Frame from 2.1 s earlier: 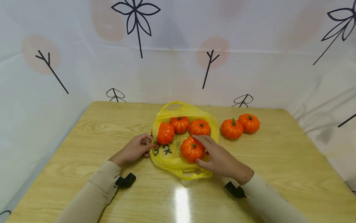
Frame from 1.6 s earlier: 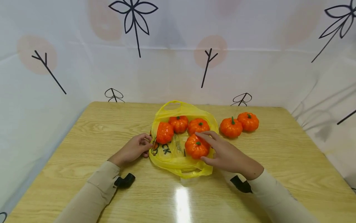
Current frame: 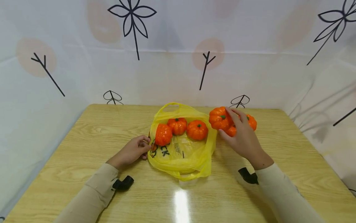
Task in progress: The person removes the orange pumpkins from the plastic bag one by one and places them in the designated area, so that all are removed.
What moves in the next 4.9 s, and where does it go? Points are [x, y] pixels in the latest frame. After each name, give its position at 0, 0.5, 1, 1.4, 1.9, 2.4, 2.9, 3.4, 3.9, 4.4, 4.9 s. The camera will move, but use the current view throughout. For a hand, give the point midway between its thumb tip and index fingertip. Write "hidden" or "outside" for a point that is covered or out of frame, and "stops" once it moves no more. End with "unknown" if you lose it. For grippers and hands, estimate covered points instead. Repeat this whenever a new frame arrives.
small orange pumpkin: [221, 119] [234, 115] [246, 113] [256, 111] [265, 114] [269, 118] [268, 123] [266, 126] stops
right hand: [228, 119] [241, 113] [254, 110] [265, 108] [274, 111] [278, 116] [278, 121] [276, 122] [275, 121] [266, 115] [246, 118]

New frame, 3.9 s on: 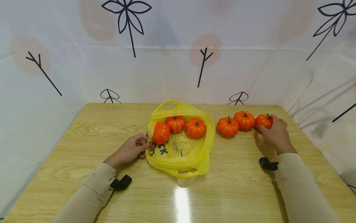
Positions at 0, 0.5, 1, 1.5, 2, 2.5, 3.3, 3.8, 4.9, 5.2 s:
small orange pumpkin: [195, 128] [195, 128] [195, 128] [195, 128] [195, 128] [195, 128] [195, 128] [194, 130] [194, 134] [193, 136]
right hand: [274, 118] [264, 112] [244, 115] [228, 121] [216, 126] [209, 127] [203, 130] [203, 131] [204, 136] [202, 138]

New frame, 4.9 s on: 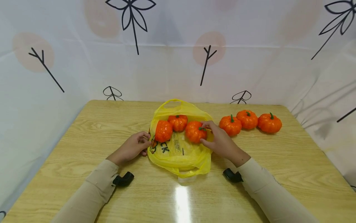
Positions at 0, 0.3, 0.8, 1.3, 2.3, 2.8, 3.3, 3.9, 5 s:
small orange pumpkin: [196, 133] [195, 134] [195, 135] [196, 136] [198, 132] [206, 127] [216, 128] [225, 133] [231, 132]
small orange pumpkin: [230, 126] [230, 126] [230, 126] [230, 126] [230, 126] [230, 126] [230, 126] [231, 123] [229, 116]
right hand: [206, 135] [204, 136] [202, 136] [202, 137] [205, 135] [213, 130] [224, 130] [231, 132] [237, 132]

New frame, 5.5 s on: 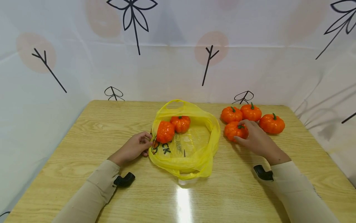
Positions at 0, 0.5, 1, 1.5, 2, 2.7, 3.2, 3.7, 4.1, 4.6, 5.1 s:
right hand: [242, 132] [240, 129] [234, 124] [220, 122] [206, 120] [190, 117] [186, 122] [186, 125] [187, 124] stops

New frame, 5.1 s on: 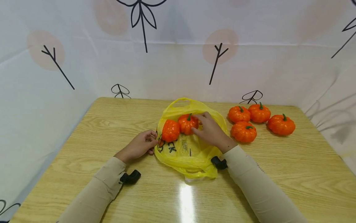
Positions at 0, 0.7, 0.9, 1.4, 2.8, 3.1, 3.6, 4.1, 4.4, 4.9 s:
small orange pumpkin: [188, 124] [189, 125] [190, 126] [191, 128] [202, 132] [207, 131] [225, 122] [244, 118] [255, 116] [263, 119]
right hand: [196, 122] [196, 126] [196, 128] [198, 131] [211, 137] [218, 136] [236, 128] [256, 122] [265, 120] [273, 121]

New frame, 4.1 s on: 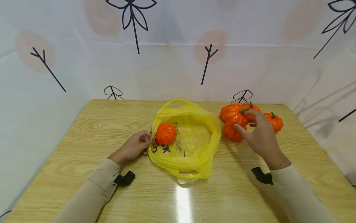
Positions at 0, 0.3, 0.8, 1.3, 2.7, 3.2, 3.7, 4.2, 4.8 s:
small orange pumpkin: [234, 116] [245, 115] [253, 117] [254, 120] [253, 125] stops
right hand: [246, 121] [254, 118] [262, 119] [264, 121] [261, 126] [260, 126] [260, 125] [264, 121] [250, 119]

